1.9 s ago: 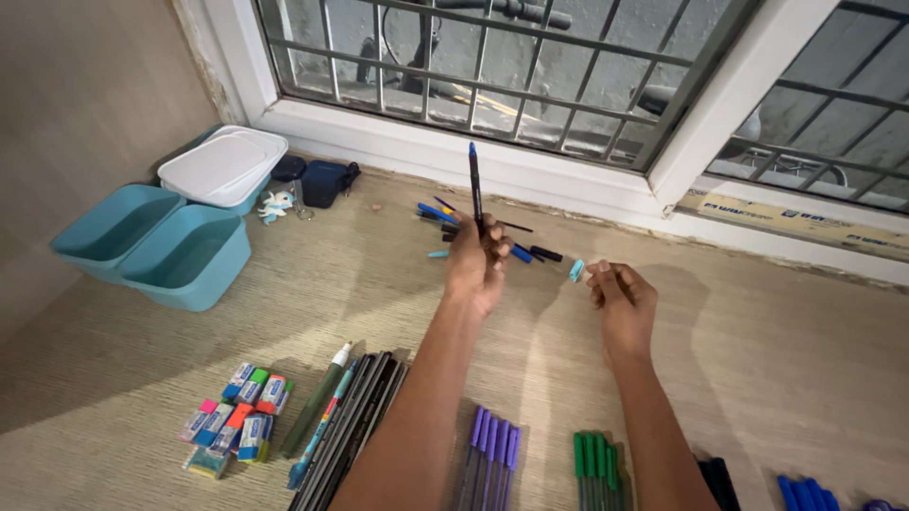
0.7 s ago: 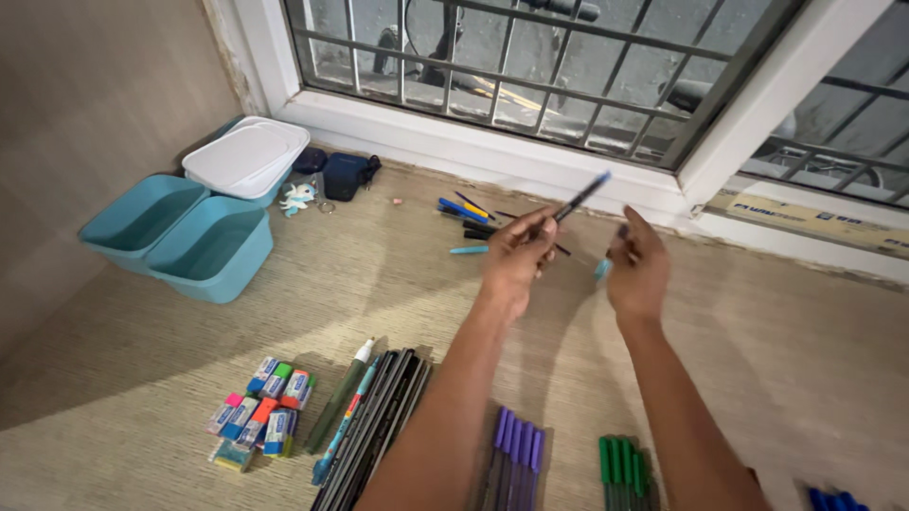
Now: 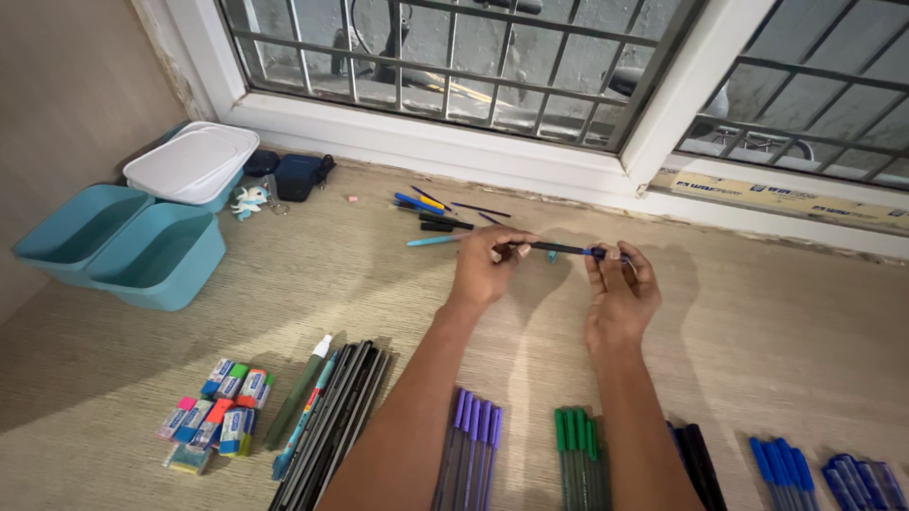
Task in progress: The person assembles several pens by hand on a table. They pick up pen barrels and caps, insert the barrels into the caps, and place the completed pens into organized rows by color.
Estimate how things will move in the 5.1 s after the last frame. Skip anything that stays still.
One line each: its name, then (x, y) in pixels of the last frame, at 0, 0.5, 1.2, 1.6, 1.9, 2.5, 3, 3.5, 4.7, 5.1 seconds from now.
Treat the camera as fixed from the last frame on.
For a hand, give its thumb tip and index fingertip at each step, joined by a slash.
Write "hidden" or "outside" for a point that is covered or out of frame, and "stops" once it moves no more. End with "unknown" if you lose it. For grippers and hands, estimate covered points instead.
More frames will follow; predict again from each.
black pen with blue tip: (551, 247) (550, 248) (728, 419) (735, 497) (724, 509) (710, 505) hidden hidden hidden hidden
black pen cap: (602, 254) (587, 252) (726, 364) (728, 450) (714, 460) (700, 454) hidden hidden hidden hidden
left hand: (527, 249)/(533, 239) (536, 243)/(534, 250) (680, 434)/(680, 380) (673, 488)/(692, 411) (670, 484)/(693, 418) (639, 449)/(686, 384) (442, 269)/(435, 255) (433, 240)/(433, 219) (449, 244)/(452, 234) (439, 233)/(444, 226)
right hand: (611, 254)/(618, 247) (588, 249)/(588, 241) (719, 366)/(723, 350) (729, 446)/(727, 428) (734, 467)/(714, 435) (704, 414)/(715, 403) (571, 322)/(569, 319) (522, 247)/(519, 228) (522, 230)/(513, 225) (528, 227)/(520, 219)

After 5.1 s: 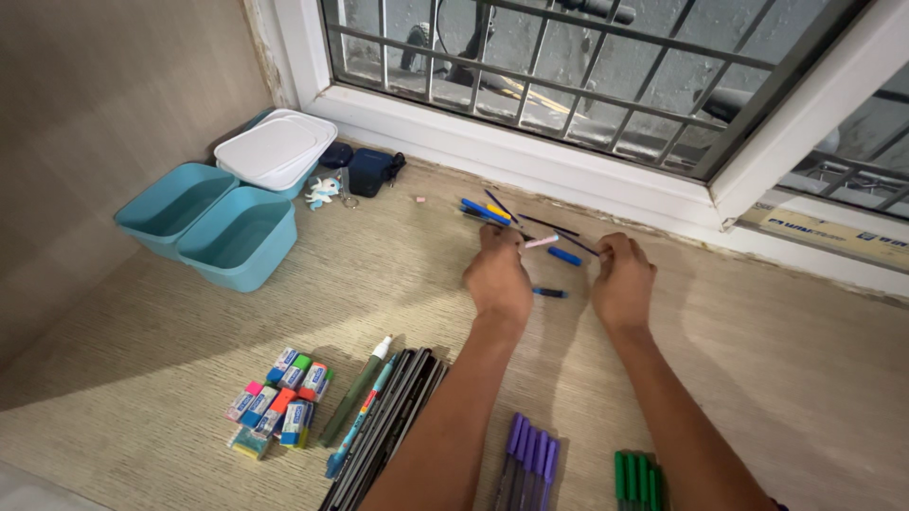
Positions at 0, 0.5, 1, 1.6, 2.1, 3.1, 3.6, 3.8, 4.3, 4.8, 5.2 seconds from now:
pink and light blue pen: (525, 246) (519, 241) (519, 242) (488, 209) (485, 206) (535, 229) (535, 231) (538, 232) (561, 247) (548, 231) (522, 222)
small black and blue pen piece: (550, 292) (558, 282) hidden hidden hidden (580, 276) stops
left hand: (513, 253)/(519, 247) (508, 247)/(509, 244) (511, 248)/(512, 241) (485, 220)/(483, 205) (480, 212)/(477, 202) (539, 227)/(539, 222) (537, 232)/(542, 222) (538, 238)/(543, 227) (575, 248)/(576, 240) (544, 225)/(549, 230) (518, 217)/(534, 226)
right hand: (608, 257)/(601, 248) (563, 287)/(557, 271) (557, 265)/(585, 238) (572, 233)/(572, 230) (533, 230)/(538, 223) (634, 272)/(626, 265) (629, 271)/(625, 263) (635, 270)/(635, 263) (651, 254)/(610, 274) (630, 275)/(631, 267) (627, 285)/(632, 264)

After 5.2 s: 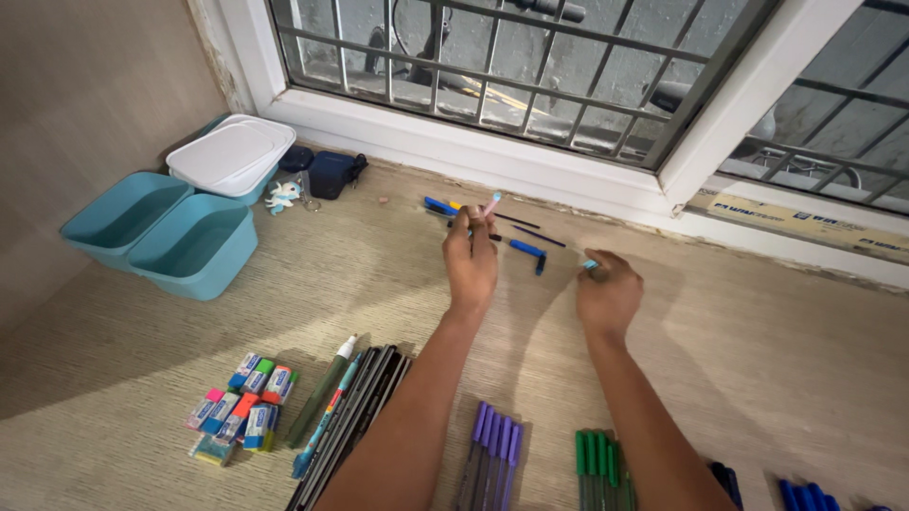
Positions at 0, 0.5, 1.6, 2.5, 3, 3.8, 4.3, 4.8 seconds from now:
pink and light blue pen: (481, 216) (401, 216) (409, 207) (467, 212) (521, 231) (514, 229) (506, 229) (512, 235)
left hand: (475, 211)/(492, 219) (403, 213)/(398, 205) (408, 208)/(409, 200) (479, 217)/(492, 186) (528, 250)/(545, 227) (520, 245)/(539, 222) (518, 234)/(526, 220) (517, 251)/(535, 229)
right hand: (585, 271)/(588, 251) (570, 264)/(568, 251) (485, 206)/(475, 195) (534, 217)/(534, 207) (591, 245)/(581, 241) (572, 237)/(563, 229) (565, 244)/(560, 236) (566, 244)/(570, 243)

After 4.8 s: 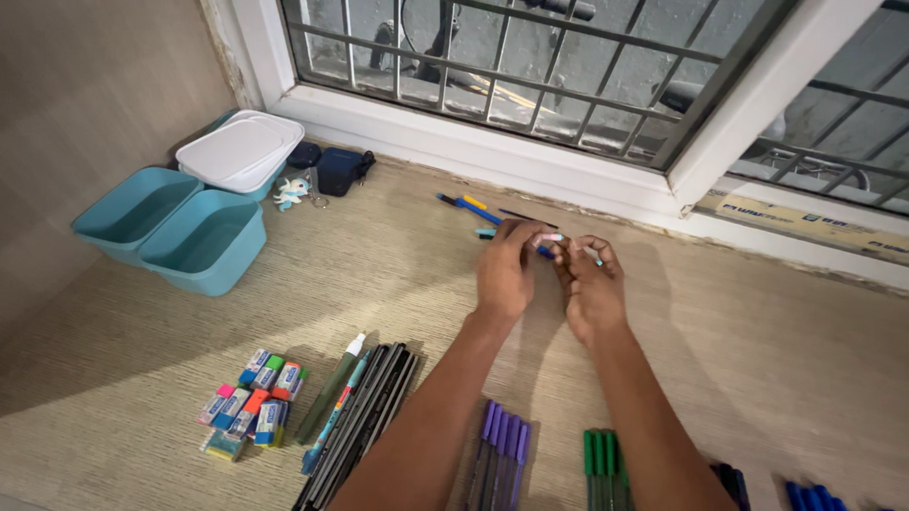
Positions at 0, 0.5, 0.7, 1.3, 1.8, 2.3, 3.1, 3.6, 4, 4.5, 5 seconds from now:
right hand: (575, 243)/(579, 242) (576, 243)/(573, 241) (565, 246)/(565, 242) (568, 240)/(557, 264) (563, 242)/(550, 269) (564, 237)/(555, 278) (560, 241)/(550, 246) (565, 240)/(557, 268) (553, 245)/(547, 244) (564, 240)/(553, 273) (567, 239)/(559, 279)

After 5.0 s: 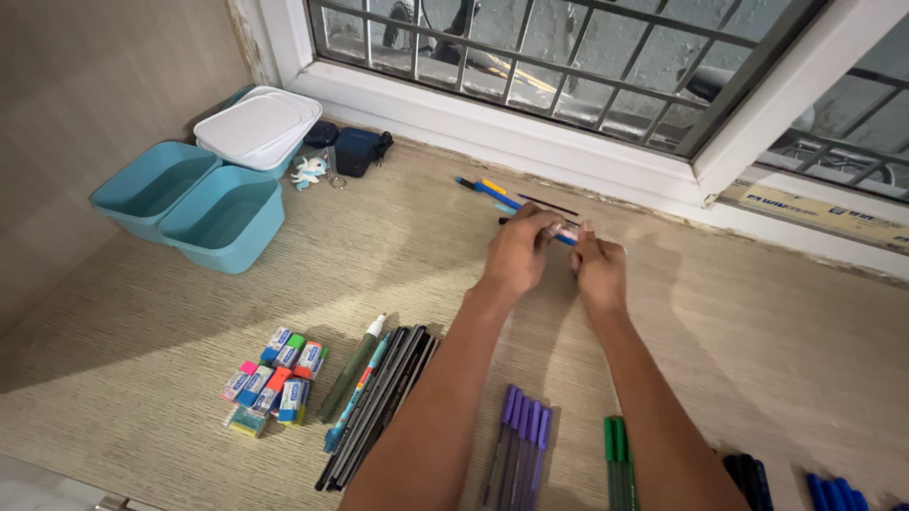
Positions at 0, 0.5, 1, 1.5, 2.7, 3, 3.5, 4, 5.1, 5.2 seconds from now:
pink and light blue pen: (537, 221) (527, 221) (522, 215) (478, 196) (539, 222) (540, 225) stops
left hand: (548, 232)/(560, 223) (542, 223)/(553, 214) (536, 217)/(545, 207) (490, 188)/(493, 174) (560, 231)/(565, 216) (561, 233)/(568, 222) (548, 242)/(564, 225) stops
right hand: (587, 226)/(577, 266) (583, 239)/(582, 237) (595, 231)/(598, 233) (576, 238)/(575, 230) (585, 235)/(581, 224) (584, 235)/(577, 226) (580, 233)/(567, 240) (575, 234)/(567, 235) (581, 223)/(571, 235) (582, 225)/(562, 242)

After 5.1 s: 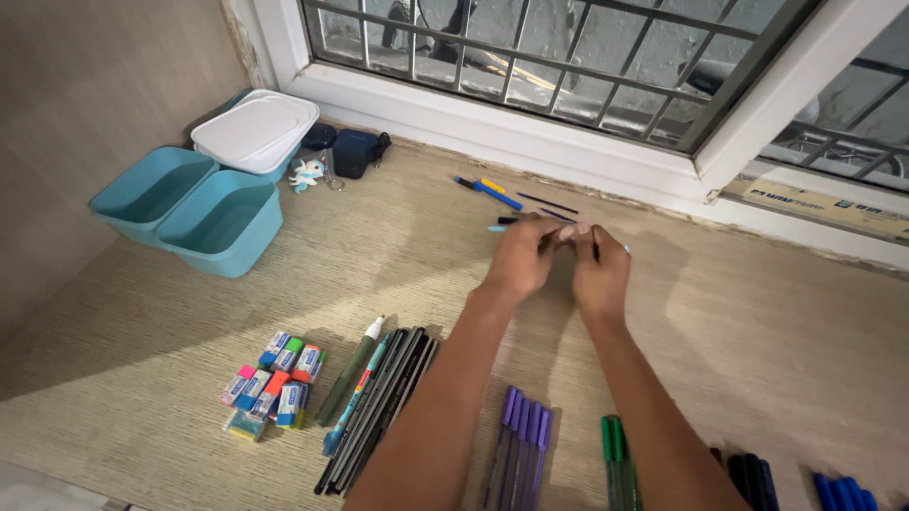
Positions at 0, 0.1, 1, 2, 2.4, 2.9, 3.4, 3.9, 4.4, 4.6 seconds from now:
pink and light blue pen: (540, 231) (541, 232) (542, 233) (570, 182) (579, 195) (574, 202) (533, 217) (563, 229) (558, 246) (558, 248)
left hand: (556, 238)/(564, 230) (554, 242)/(567, 230) (558, 240)/(568, 232) (484, 186)/(513, 189) (503, 182)/(531, 184) (529, 189)/(537, 194) (537, 193)/(550, 200) (575, 230)/(592, 204) (591, 256)/(596, 248) (589, 266)/(597, 257)
right hand: (583, 225)/(573, 237) (584, 227)/(565, 244) (582, 231)/(573, 243) (629, 175)/(626, 166) (637, 204)/(632, 200) (632, 222)/(624, 215) (625, 272)/(611, 248) (641, 248)/(634, 246) (627, 260)/(621, 252) (624, 257)/(616, 254)

